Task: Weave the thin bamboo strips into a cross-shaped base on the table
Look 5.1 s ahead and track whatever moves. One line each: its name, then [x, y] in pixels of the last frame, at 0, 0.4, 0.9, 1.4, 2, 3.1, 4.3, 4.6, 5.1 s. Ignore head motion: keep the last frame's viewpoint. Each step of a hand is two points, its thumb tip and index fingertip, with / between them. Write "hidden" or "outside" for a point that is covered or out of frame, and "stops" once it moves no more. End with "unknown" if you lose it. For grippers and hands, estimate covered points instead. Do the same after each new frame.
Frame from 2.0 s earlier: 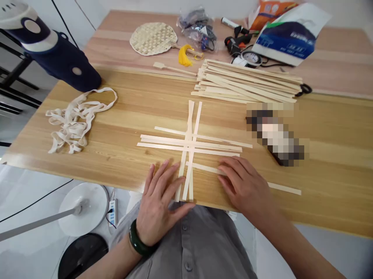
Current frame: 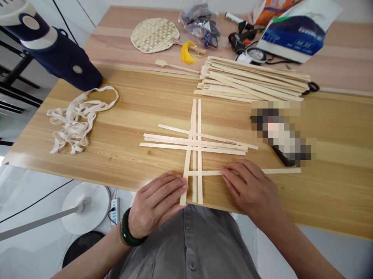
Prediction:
single thin bamboo strip: [244, 172] [242, 172] [239, 170] [228, 165] [225, 165] [196, 155] stops
thin bamboo strip: [207, 136] [207, 136] [207, 136] [207, 136] [207, 136] [207, 136] [201, 141] stops
left hand: [183, 204]/[188, 187] [185, 204]/[188, 188] [189, 207]/[191, 186] [189, 196]/[196, 179] [184, 192]/[191, 175] [179, 183]/[187, 166] [188, 165]/[187, 134] [188, 168]/[189, 136] [188, 169]/[191, 139]
right hand: [229, 174]/[222, 171] [226, 173]/[217, 166] [209, 167]/[203, 156] [242, 182]/[244, 164] [225, 185]/[239, 164] [207, 167]/[214, 147] [193, 145]/[185, 133] [197, 144]/[188, 128] [191, 146]/[185, 133]

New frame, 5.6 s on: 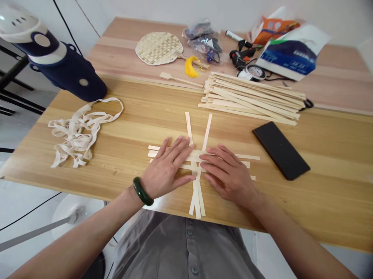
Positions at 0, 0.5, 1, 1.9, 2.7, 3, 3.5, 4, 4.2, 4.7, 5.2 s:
thin bamboo strip: [204, 153] [204, 154] [202, 154] [207, 157] [207, 161] [207, 162] [206, 162] [205, 158] [204, 158] stops
left hand: [195, 177]/[196, 147] [198, 180]/[196, 143] [195, 179]/[192, 142] [189, 178]/[190, 147] [188, 167]/[190, 160] [187, 168]/[190, 160] [182, 165]/[188, 158] [189, 179]/[197, 170] [190, 178]/[197, 170] stops
right hand: [207, 172]/[198, 165] [202, 159]/[196, 148] [196, 158]/[188, 146] [213, 178]/[216, 151] [221, 168]/[214, 163] [221, 169]/[215, 165] [211, 162]/[207, 163] [213, 159]/[209, 160] [213, 158]/[209, 159] [210, 158]/[208, 160] [210, 157]/[209, 159]

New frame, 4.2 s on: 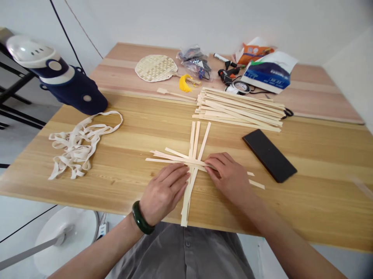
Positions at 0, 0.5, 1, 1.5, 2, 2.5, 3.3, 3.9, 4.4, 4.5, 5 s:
thin bamboo strip: [199, 164] [198, 165] [197, 166] [200, 166] [206, 167] [212, 165] [210, 170] [190, 167] [250, 108] [256, 110] [241, 106]
left hand: [186, 184]/[193, 176] [187, 184]/[192, 176] [188, 183]/[193, 176] [184, 181]/[191, 175] [178, 167]/[182, 164] [177, 164]/[179, 163] [173, 174]/[183, 168] [168, 202]/[182, 202] [196, 172]/[197, 145] stops
right hand: [208, 164]/[204, 165] [205, 164]/[203, 166] [205, 163]/[204, 166] [212, 158]/[208, 160] [222, 163]/[218, 163] [221, 164]/[216, 164] [217, 165]/[211, 166] [221, 176]/[212, 175] [274, 114]/[266, 118] [268, 111]/[260, 109] [246, 106]/[242, 104]

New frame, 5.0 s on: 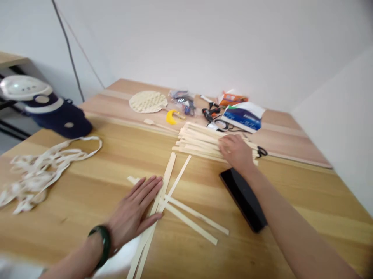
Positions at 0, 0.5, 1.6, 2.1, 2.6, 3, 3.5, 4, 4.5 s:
left hand: [162, 212]/[165, 183] [157, 209]/[163, 190] [161, 222]/[161, 190] [173, 229]/[166, 192] [164, 222]/[160, 188] [164, 233]/[157, 194] [164, 237]/[159, 196] [164, 236]/[160, 196] [164, 237]/[163, 196]
right hand: [221, 144]/[218, 141] [179, 215]/[173, 208] [216, 209]/[218, 190] [195, 215]/[198, 193] [188, 217]/[201, 191] [184, 221]/[195, 194] [180, 221]/[190, 196] [177, 222]/[184, 197] [161, 214]/[158, 191]

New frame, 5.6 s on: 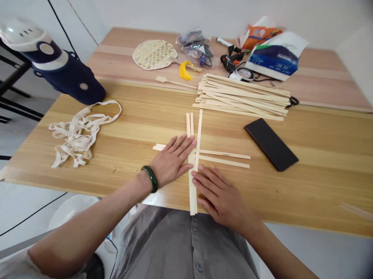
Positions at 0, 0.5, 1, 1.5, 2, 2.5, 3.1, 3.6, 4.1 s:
left hand: [192, 165]/[195, 142] [192, 165]/[196, 144] [192, 163]/[195, 137] [185, 165]/[187, 142] [186, 167]/[192, 145] [197, 178]/[199, 153] [196, 174]/[193, 147] stops
right hand: [199, 199]/[191, 182] [206, 210]/[194, 193] [201, 198]/[192, 178] [188, 182]/[186, 159] [203, 172]/[200, 152] [200, 162]/[195, 150] [195, 162]/[190, 150] [197, 159]/[189, 147] [197, 158]/[190, 145]

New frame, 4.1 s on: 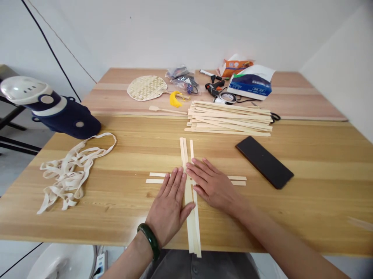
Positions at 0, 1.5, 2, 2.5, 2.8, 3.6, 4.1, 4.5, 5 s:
left hand: [195, 202]/[190, 173] [183, 202]/[188, 175] [190, 204]/[189, 177] stops
right hand: [194, 184]/[186, 170] [180, 197]/[180, 169] [187, 198]/[188, 166] [203, 220]/[190, 204] [205, 219]/[191, 203] [197, 190]/[187, 172] [245, 185]/[239, 167] [245, 195]/[247, 175] [241, 195]/[244, 173]

